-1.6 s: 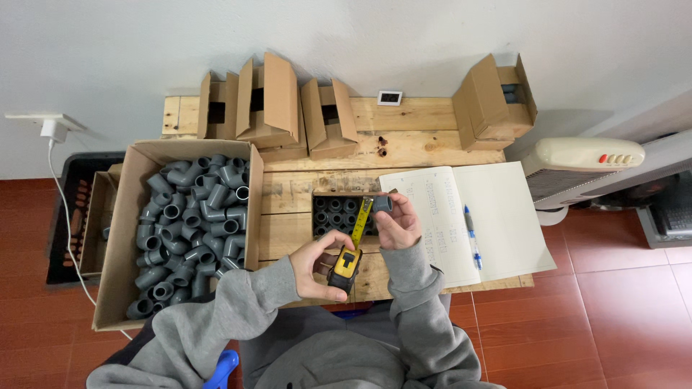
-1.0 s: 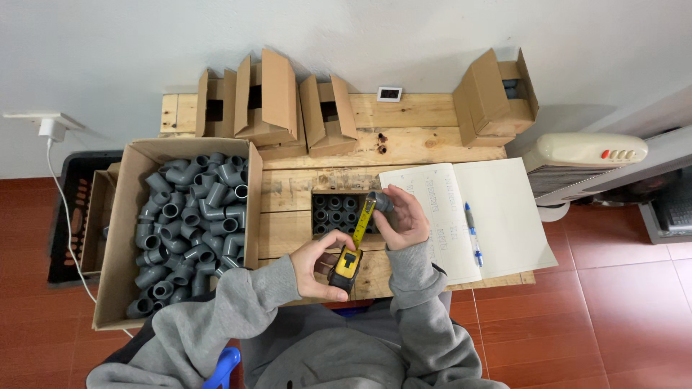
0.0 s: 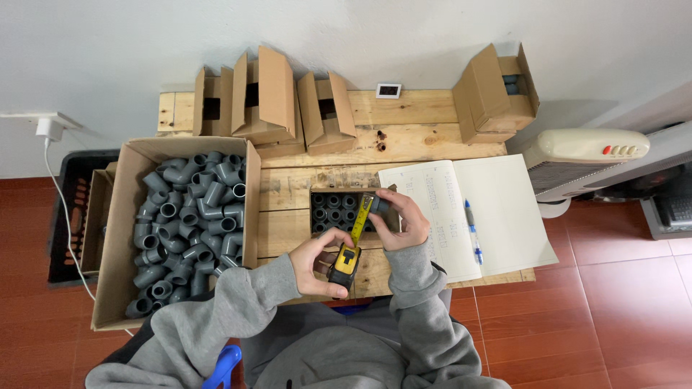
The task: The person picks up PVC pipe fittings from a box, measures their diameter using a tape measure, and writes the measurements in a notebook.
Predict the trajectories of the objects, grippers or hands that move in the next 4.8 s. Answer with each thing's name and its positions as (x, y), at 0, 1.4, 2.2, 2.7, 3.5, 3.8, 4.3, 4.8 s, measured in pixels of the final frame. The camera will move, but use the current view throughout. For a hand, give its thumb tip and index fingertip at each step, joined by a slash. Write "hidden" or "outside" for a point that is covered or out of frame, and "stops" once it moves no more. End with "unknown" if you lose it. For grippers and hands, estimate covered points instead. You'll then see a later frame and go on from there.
yellow and black tape measure: (344, 266) (342, 262) (297, 254) (291, 257) stops
gray PVC pipe fitting: (379, 204) (378, 202) (386, 199) (380, 204) (366, 199) stops
left hand: (346, 297)/(351, 247) (344, 293)/(349, 242) (314, 261)/(286, 243) (335, 245)/(330, 234) (375, 241)/(375, 242) (376, 241)/(373, 244) (375, 239)/(372, 245) (429, 282)/(431, 263)
right hand: (369, 211)/(383, 194) (375, 211)/(383, 190) (380, 209)/(394, 189) (388, 212)/(388, 194) (375, 210)/(370, 198) (366, 205)/(369, 200) (370, 207)/(365, 195) (469, 220)/(480, 199)

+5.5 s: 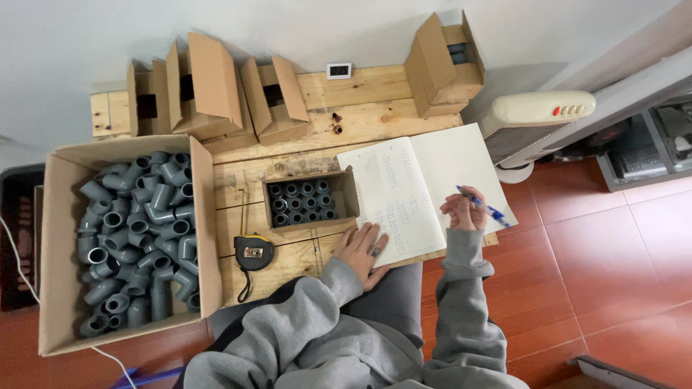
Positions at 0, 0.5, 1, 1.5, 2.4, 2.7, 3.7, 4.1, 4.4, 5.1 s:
yellow and black tape measure: (254, 252) (254, 252) (254, 252) (254, 252) (254, 252) (254, 252) (260, 252) (264, 249) (263, 245) (270, 242)
blue ballpoint pen: (482, 206) (460, 218) (448, 217) (445, 216) (430, 196) stops
left hand: (391, 268)/(389, 237) (389, 265)/(387, 235) (390, 264)/(387, 236) (390, 262)/(387, 235) (389, 267)/(386, 239) (389, 267)/(386, 240) (251, 243)/(247, 237) (256, 249)/(246, 246) (258, 247)/(245, 246) (233, 247)/(220, 254)
right hand: (465, 198)/(468, 188) (444, 198)/(442, 205) (432, 200)/(428, 211) (427, 200)/(425, 210) (452, 190)/(427, 183) (449, 196)/(430, 192) (225, 220)/(216, 221) (171, 199)/(154, 201) (171, 200)/(160, 194) (106, 227)/(90, 208)

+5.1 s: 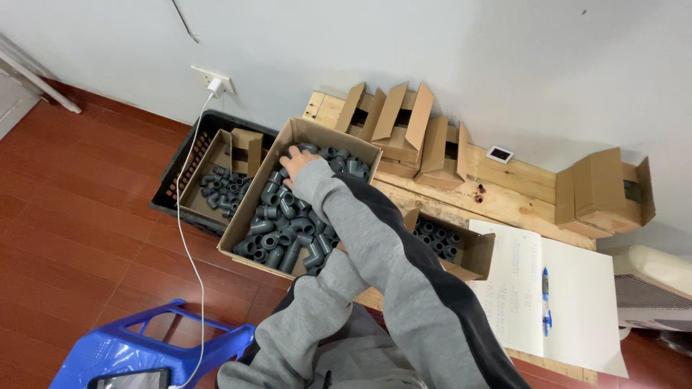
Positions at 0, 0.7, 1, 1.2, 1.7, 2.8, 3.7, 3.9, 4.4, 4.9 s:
yellow and black tape measure: (377, 260) (377, 261) (375, 261) (386, 248) (428, 273) (423, 282) stops
gray PVC pipe fitting: hidden (444, 195) (482, 232) (483, 237) (479, 232) (471, 227) stops
left hand: (377, 247)/(362, 247) (383, 286)/(380, 245) (386, 277)/(382, 240) (412, 267)/(399, 226) (446, 298)/(461, 254) (437, 303)/(455, 261) stops
right hand: (284, 183)/(283, 164) (445, 189)/(441, 178) (502, 230)/(481, 215) (490, 238)/(484, 222) (465, 237)/(486, 224) (463, 232)/(476, 218) (470, 233)/(466, 218) stops

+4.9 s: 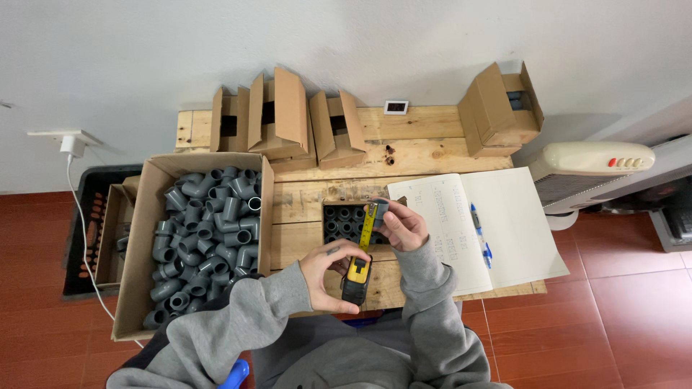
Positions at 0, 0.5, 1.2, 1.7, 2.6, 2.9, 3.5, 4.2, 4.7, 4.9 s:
gray PVC pipe fitting: (381, 212) (385, 209) (383, 211) (383, 211) (385, 207) (385, 208) (385, 208) (392, 204) (384, 209) (383, 212)
right hand: (384, 212)/(375, 197) (395, 206)/(383, 196) (397, 206)/(379, 198) (397, 207)/(378, 198) (383, 212)/(391, 195) (382, 213)/(390, 195) (382, 213)/(390, 196) (392, 208)/(399, 194) (374, 217)/(383, 198) (369, 223)/(378, 204)

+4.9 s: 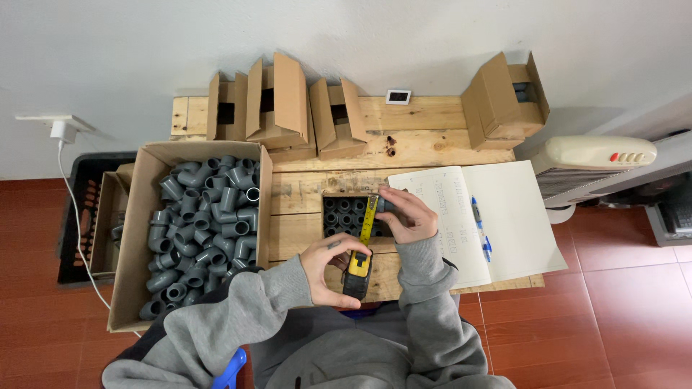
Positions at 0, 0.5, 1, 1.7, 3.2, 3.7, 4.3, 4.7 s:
yellow and black tape measure: (357, 274) (357, 274) (357, 275) (349, 264) (301, 256) stops
gray PVC pipe fitting: (385, 203) (384, 204) (384, 205) (384, 196) (393, 222) (390, 225) hidden hidden
left hand: (359, 307)/(369, 251) (359, 307)/(368, 252) (358, 307)/(368, 252) (354, 299)/(359, 239) (378, 245)/(372, 253) (388, 245)/(375, 241) (376, 234)/(373, 229) (375, 236)/(373, 231)
right hand: (371, 214)/(380, 195) (373, 211)/(382, 193) (373, 211)/(382, 193) (383, 205)/(390, 186) (397, 224)/(394, 217) (395, 229)/(394, 223) (393, 233)/(393, 226) (398, 238)/(396, 228)

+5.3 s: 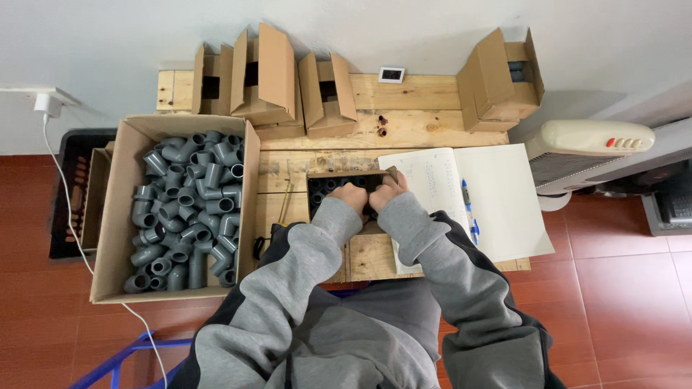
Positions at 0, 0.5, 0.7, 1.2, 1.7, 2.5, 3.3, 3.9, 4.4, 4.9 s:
blue ballpoint pen: (469, 211) (469, 211) (469, 211) (469, 211) (467, 199) (469, 203) (492, 235) (476, 237) (490, 234) (467, 214)
left hand: (357, 215)/(357, 210) (365, 217)/(360, 209) (363, 216)/(360, 207) (364, 220)/(357, 213) (397, 219)/(397, 216) (431, 274)/(437, 243) (430, 274)/(435, 242) stops
right hand: (383, 215)/(381, 199) (388, 209)/(382, 195) (387, 209)/(382, 197) (391, 209)/(383, 206) (460, 205)/(456, 202) (468, 209)/(461, 189) (474, 226)/(470, 228) (458, 224)/(461, 233) (474, 214)/(477, 211) (487, 212)/(465, 200)

